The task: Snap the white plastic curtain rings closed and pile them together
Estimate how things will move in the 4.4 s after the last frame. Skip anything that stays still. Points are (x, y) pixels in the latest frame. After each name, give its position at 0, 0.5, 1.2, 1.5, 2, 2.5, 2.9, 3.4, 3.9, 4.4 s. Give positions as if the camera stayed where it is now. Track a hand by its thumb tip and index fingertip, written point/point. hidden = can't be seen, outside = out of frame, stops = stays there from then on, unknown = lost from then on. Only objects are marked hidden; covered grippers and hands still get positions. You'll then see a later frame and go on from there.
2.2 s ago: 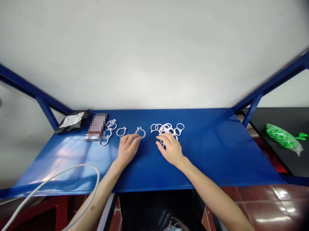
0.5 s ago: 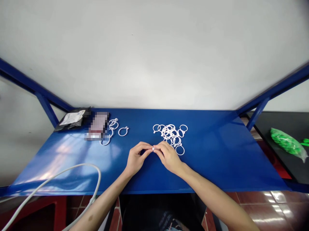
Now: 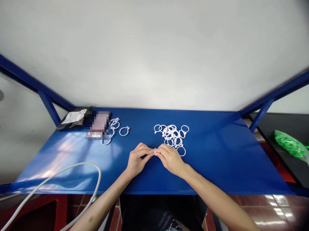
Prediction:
white plastic curtain ring: (155, 151) (172, 138) hidden hidden hidden hidden hidden hidden hidden hidden
white plastic curtain ring: (114, 123) (115, 122) (153, 151) (153, 152) (154, 154) (154, 155) (157, 148) (171, 138) hidden hidden
white plastic curtain ring: (124, 131) (124, 131) (124, 131) (124, 131) (124, 131) (124, 131) (124, 131) (127, 132) (150, 151) (151, 153)
left hand: (154, 154)/(156, 153) (117, 122)/(114, 122) (153, 150)/(151, 151) (152, 149)/(152, 149) (154, 151)/(153, 152) (154, 155)/(154, 157) (149, 146)/(151, 144) (132, 134)/(130, 129) (147, 151)/(150, 151) (149, 153)/(149, 153)
right hand: (156, 153)/(154, 154) (169, 136)/(167, 135) (158, 148)/(156, 146) (155, 151)/(154, 149) (156, 151)/(154, 151) (156, 155)/(154, 157) (157, 149)/(157, 149) (169, 137)/(168, 133) (154, 154)/(151, 148) (153, 153)/(151, 153)

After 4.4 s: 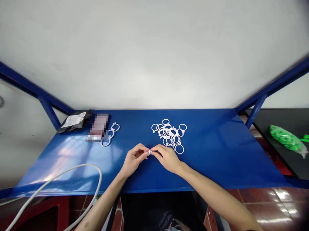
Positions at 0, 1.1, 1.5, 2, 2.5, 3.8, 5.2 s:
white plastic curtain ring: (150, 151) (158, 143) hidden hidden hidden hidden hidden
white plastic curtain ring: (115, 128) (115, 128) (117, 127) (128, 128) (139, 143) (150, 152) hidden
white plastic curtain ring: (110, 134) (110, 134) (110, 134) (110, 134) (110, 134) (110, 134) (120, 134)
left hand: (148, 152)/(148, 152) (140, 141)/(142, 140) (123, 130)/(121, 128) (129, 133)/(130, 133) (138, 143)/(140, 143) (149, 152)/(150, 152) (124, 137)/(124, 136)
right hand: (152, 152)/(150, 152) (157, 146)/(157, 147) (169, 133)/(169, 131) (160, 142)/(159, 141) (153, 150)/(152, 145) (151, 152)/(151, 152) (160, 141)/(158, 140)

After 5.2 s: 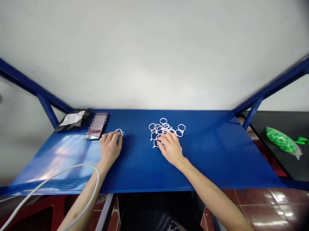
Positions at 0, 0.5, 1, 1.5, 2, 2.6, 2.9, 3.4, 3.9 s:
white plastic curtain ring: (119, 133) (131, 136) (129, 136) (133, 136) (137, 148) (139, 150) (139, 148) (141, 149) (142, 151)
white plastic curtain ring: hidden (128, 138) (125, 137) (126, 140) (132, 144) stops
left hand: (122, 136)/(123, 136) (127, 139)/(128, 138) (122, 138)/(124, 138) (123, 137)/(126, 137) (131, 140)/(133, 141) (130, 140)/(131, 141) (130, 142)/(133, 140) (139, 147)/(140, 148) (142, 151)/(142, 151)
right hand: (158, 141)/(156, 140) (152, 149)/(150, 147) (149, 149)/(147, 146) (136, 140)/(133, 142) (143, 152)/(140, 151) (143, 154)/(141, 154) (146, 150)/(143, 151) (145, 150)/(143, 148) (144, 151)/(142, 151)

